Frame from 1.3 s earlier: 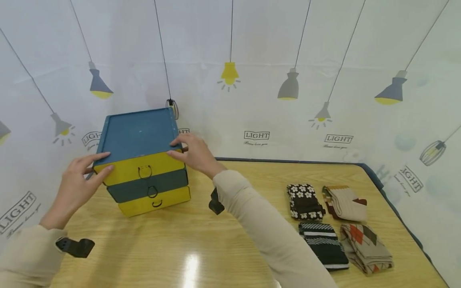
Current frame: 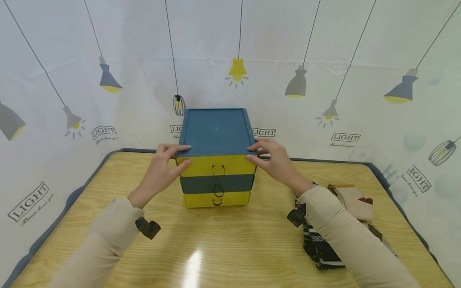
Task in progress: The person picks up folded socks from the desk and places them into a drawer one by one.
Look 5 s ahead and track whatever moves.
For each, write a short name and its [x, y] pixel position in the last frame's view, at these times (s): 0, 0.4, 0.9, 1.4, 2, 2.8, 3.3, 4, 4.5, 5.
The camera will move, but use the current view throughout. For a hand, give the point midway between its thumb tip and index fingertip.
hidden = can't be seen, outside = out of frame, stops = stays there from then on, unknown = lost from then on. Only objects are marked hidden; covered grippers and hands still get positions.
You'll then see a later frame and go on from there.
blue and yellow three-drawer cabinet: [217, 152] [236, 150] [245, 149] stops
yellow drawer with loop handle: [218, 166] [237, 164] [246, 161] [246, 161] [246, 161] [245, 161] [245, 164] [249, 184] [249, 193] [249, 195]
blue drawer with loop handle: [218, 184] [236, 182] [245, 179] [244, 181] [244, 181] [244, 181] [244, 181] hidden hidden hidden
left hand: [194, 154] [214, 151] [225, 149] [223, 149] [223, 148] [221, 148] stops
right hand: [247, 154] [267, 154] [276, 152] [275, 152] [275, 147] [246, 170] [248, 179] [252, 210] [253, 230] [253, 234]

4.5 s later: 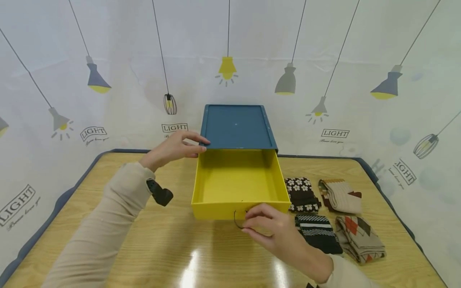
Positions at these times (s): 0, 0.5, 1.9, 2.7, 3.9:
right hand: [243, 226] [243, 230] [317, 216] [313, 217] [317, 221]

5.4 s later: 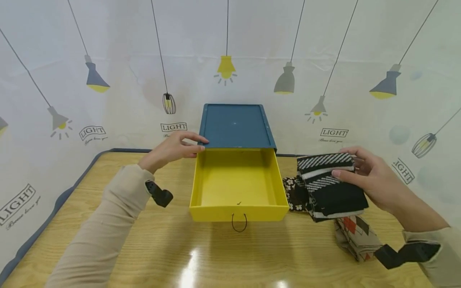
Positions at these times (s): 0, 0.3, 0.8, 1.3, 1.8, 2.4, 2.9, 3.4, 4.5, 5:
black and white striped socks: [331, 186] [299, 161] [236, 171] [218, 180] [219, 183] stops
right hand: [330, 161] [300, 137] [239, 145] [221, 161] [221, 164] [231, 152] [292, 133] [316, 160] [300, 183] [300, 183]

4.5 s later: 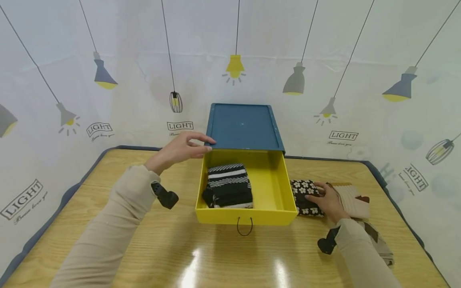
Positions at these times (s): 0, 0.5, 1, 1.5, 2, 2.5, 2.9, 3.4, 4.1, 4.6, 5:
brown floral socks: [307, 198] [307, 198] [310, 199] [314, 200] [331, 174] [299, 154] [273, 172] [263, 178] [261, 180] [262, 182] [265, 185]
right hand: [307, 186] [308, 186] [310, 186] [316, 185] [337, 158] [304, 137] [276, 154] [266, 158] [263, 160] [264, 161] [268, 156]

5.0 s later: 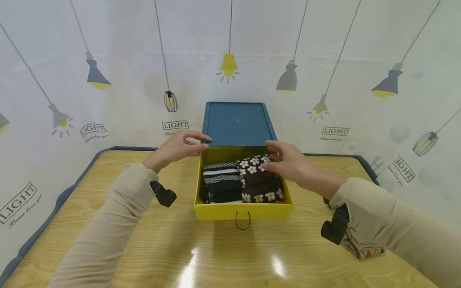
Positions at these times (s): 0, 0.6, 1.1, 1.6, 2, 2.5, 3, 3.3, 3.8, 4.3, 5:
yellow drawer with loop handle: [243, 202] [243, 202] [243, 202] [243, 202] [241, 196] [242, 177] [240, 160] stops
right hand: [263, 152] [270, 184] [251, 222] [243, 221] [242, 215] [243, 193] [240, 172] [239, 166] [239, 165] [247, 177] [240, 183]

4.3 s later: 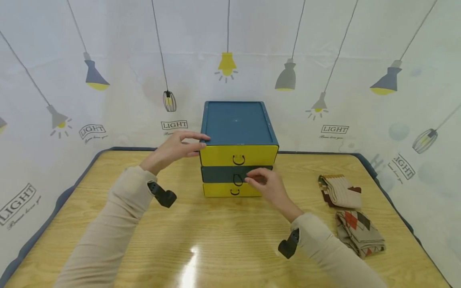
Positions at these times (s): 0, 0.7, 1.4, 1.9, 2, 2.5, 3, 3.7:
blue drawer with loop handle: [236, 174] [235, 179] [239, 198] [238, 203] stops
right hand: [246, 176] [239, 183] [243, 217] [242, 228] [242, 229] [271, 234] [348, 208] [357, 215]

